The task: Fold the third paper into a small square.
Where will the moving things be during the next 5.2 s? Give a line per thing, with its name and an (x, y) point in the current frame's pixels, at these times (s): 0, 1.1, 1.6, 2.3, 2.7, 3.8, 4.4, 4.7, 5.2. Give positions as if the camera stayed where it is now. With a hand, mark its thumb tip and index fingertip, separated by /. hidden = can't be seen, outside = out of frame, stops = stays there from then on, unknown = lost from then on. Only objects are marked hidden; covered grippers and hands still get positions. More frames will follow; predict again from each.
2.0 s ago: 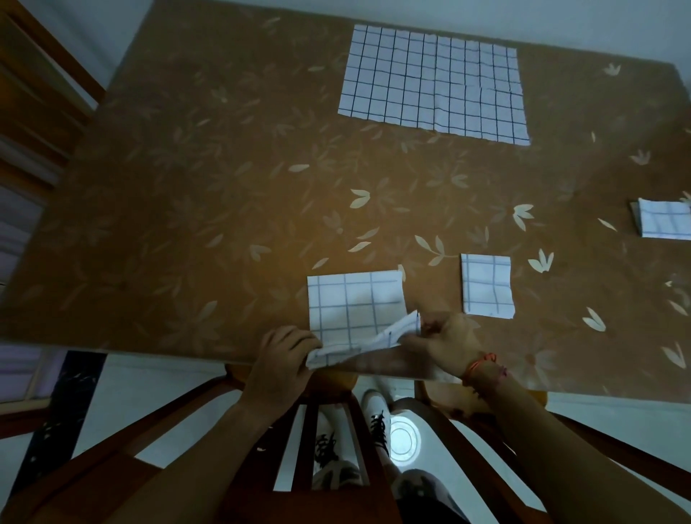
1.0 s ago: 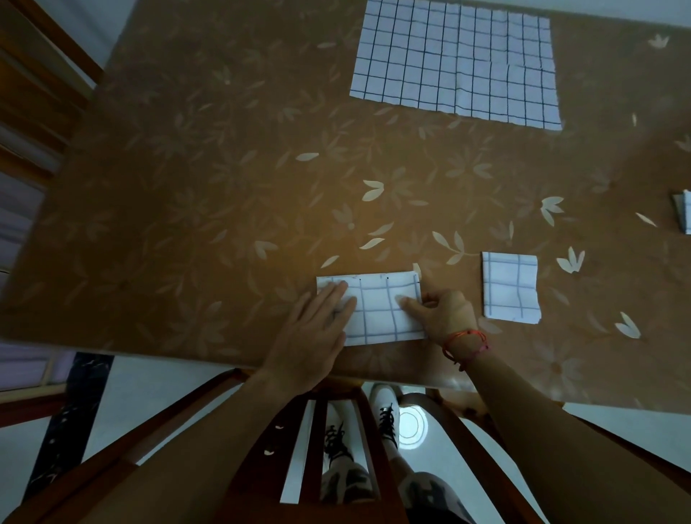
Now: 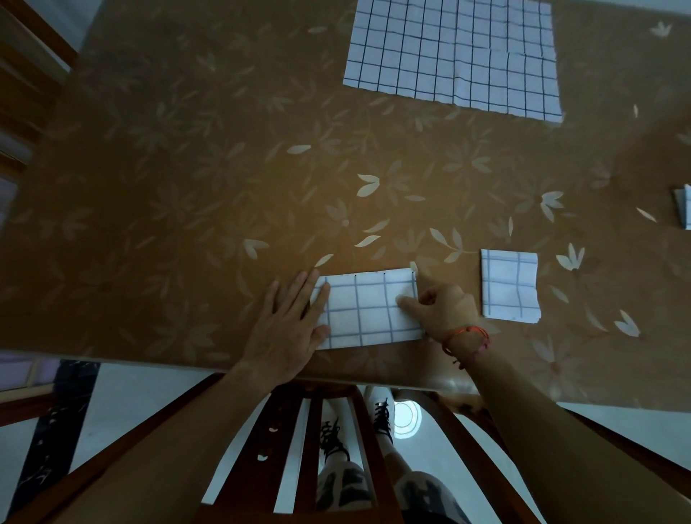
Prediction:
white checked paper: (368, 309) (362, 310) (366, 311) (368, 312) (382, 287) (378, 306) (375, 300) (375, 297) (374, 293)
left hand: (326, 323)/(323, 283) (328, 324)/(316, 282) (333, 323)/(319, 279) (331, 316)/(323, 275) (343, 342)/(353, 300) (349, 326)/(343, 321) (341, 304)/(337, 295) (345, 315)/(352, 292) (340, 309)/(339, 282)
right hand: (399, 294)/(416, 310) (374, 321)/(399, 284) (382, 281)/(377, 266) (415, 281)/(411, 283) (398, 306)/(404, 310) (401, 322)/(423, 339) (400, 294)/(404, 306) (396, 286)/(401, 301) (394, 276)/(407, 291)

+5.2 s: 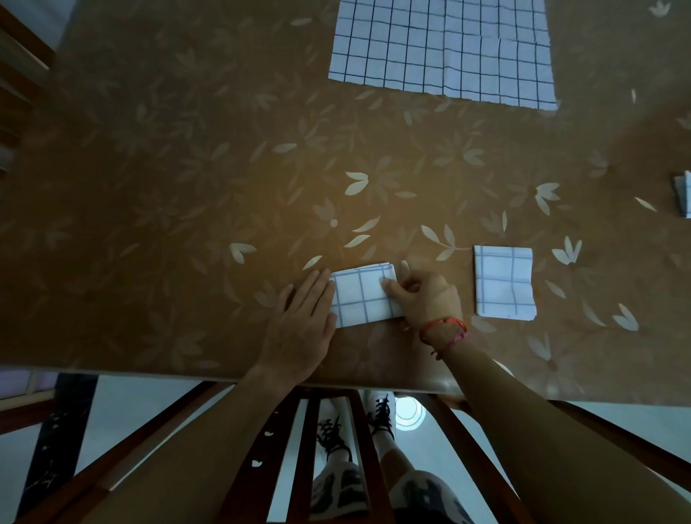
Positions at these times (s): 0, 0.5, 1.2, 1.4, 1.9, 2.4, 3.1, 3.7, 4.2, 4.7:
white checked paper: (364, 295) (379, 280) (359, 296) (360, 296) (362, 304) (306, 278) (180, 284) (164, 254) (163, 252) (154, 258)
left hand: (330, 312)/(328, 284) (329, 315)/(326, 282) (330, 313)/(328, 281) (332, 304)/(335, 274) (328, 292)/(340, 275) (273, 266)/(249, 240) (134, 289)/(131, 274) (130, 255)/(128, 251) (130, 247)/(130, 244) (124, 253)/(123, 251)
right hand: (384, 277)/(398, 291) (337, 304)/(335, 271) (375, 301)/(387, 266) (375, 304)/(383, 265) (377, 285)/(359, 254) (334, 251)/(336, 252) (212, 279)/(222, 276) (187, 253)/(201, 250) (184, 252)/(192, 248) (178, 255)/(182, 255)

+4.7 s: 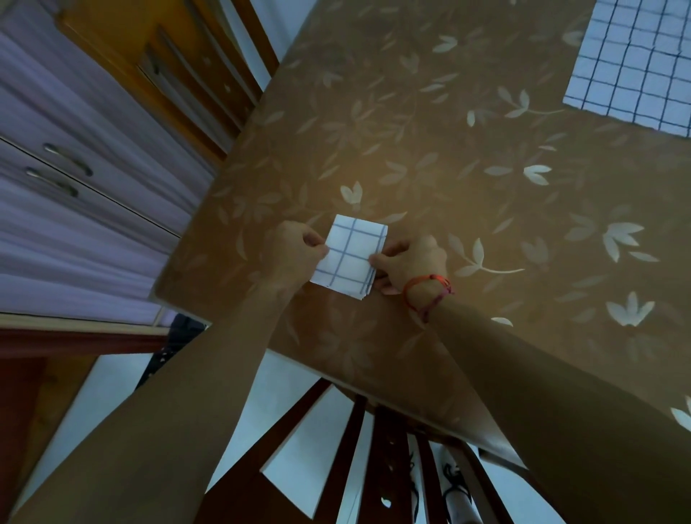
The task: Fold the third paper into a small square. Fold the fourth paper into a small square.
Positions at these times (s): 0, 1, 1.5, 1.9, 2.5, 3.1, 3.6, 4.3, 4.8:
white checked paper: (350, 256) (348, 251) (341, 253) (349, 256) (351, 257) (351, 256) (350, 256) (333, 247) (333, 247)
left hand: (324, 244)/(321, 241) (341, 265)/(338, 237) (328, 296)/(321, 259) (327, 264)/(321, 238) (324, 244)/(322, 243) (323, 241)/(325, 241) (323, 242)/(322, 239) (464, 227)/(442, 201) outside
right hand: (372, 259)/(380, 261) (348, 272)/(360, 242) (344, 275)/(358, 235) (360, 273)/(376, 232) (381, 250)/(380, 256) (380, 257)/(379, 254) (376, 260)/(378, 256) (537, 243)/(539, 228) outside

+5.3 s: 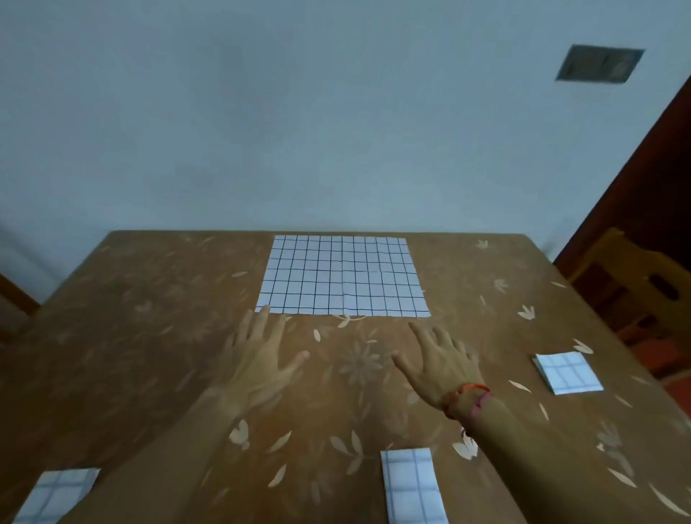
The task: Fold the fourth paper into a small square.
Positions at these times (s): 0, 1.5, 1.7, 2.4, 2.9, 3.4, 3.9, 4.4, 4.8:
white checked paper: (342, 274) (335, 285) (325, 300) (307, 353) (287, 378) (276, 416) (278, 469) (279, 484) (279, 467)
left hand: (307, 350)/(285, 311) (302, 318)/(292, 315) (287, 340)/(274, 325) (319, 432)/(323, 404) (229, 482)/(239, 472) outside outside outside (149, 443)/(128, 468)
right hand: (393, 352)/(410, 323) (382, 320)/(392, 313) (393, 336)/(388, 326) (325, 445)/(312, 405) (367, 463)/(367, 432) (358, 515)/(353, 505) outside (341, 497)/(352, 492) (333, 422)/(337, 409)

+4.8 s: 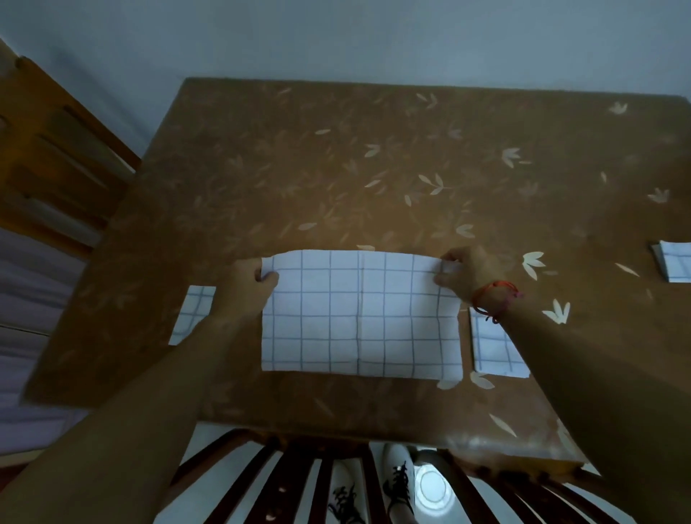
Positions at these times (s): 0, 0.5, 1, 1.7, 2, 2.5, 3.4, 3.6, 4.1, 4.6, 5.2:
white checked paper: (360, 313) (362, 314) (362, 310) (362, 315) (363, 315) (364, 316) (365, 316) (368, 317) (376, 321) (384, 353) (384, 334)
left hand: (274, 272)/(261, 289) (291, 272)/(287, 266) (352, 354)/(341, 323) (313, 369)/(289, 337) (316, 365)/(293, 332) (375, 375)/(368, 348) (374, 384)/(362, 345) (386, 382)/(364, 347) (366, 376)/(375, 343) (339, 395)/(354, 373) (327, 367)/(328, 383)
right hand: (434, 277)/(437, 267) (428, 279)/(432, 259) (360, 352)/(366, 310) (405, 398)/(432, 362) (415, 395)/(437, 357) (458, 365)/(460, 371) (441, 361)/(443, 366) (434, 370)/(437, 371) (449, 400)/(441, 361) (461, 380)/(454, 379) (438, 359)/(446, 351)

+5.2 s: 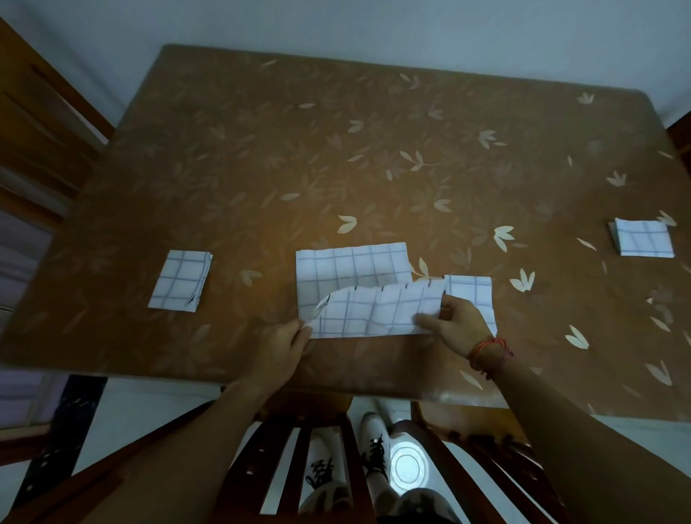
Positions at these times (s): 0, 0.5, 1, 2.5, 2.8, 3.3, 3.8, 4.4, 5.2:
white checked paper: (364, 294) (356, 287) (356, 286) (355, 281) (356, 283) (354, 284) (355, 283) (357, 283) (366, 280)
left hand: (309, 325)/(310, 340) (303, 299)/(302, 302) (302, 302)/(296, 290) (309, 309)/(301, 283) (309, 310)/(300, 283) (310, 310)/(301, 281) (316, 307)/(305, 277) (315, 306)/(304, 276) (342, 327)/(338, 286)
right hand: (414, 316)/(421, 310) (404, 298)/(413, 296) (403, 292)/(413, 293) (336, 332)/(342, 300) (317, 356)/(330, 320) (385, 342)/(409, 320) (407, 295)/(412, 293) (406, 283)/(410, 286) (406, 295)/(413, 298)

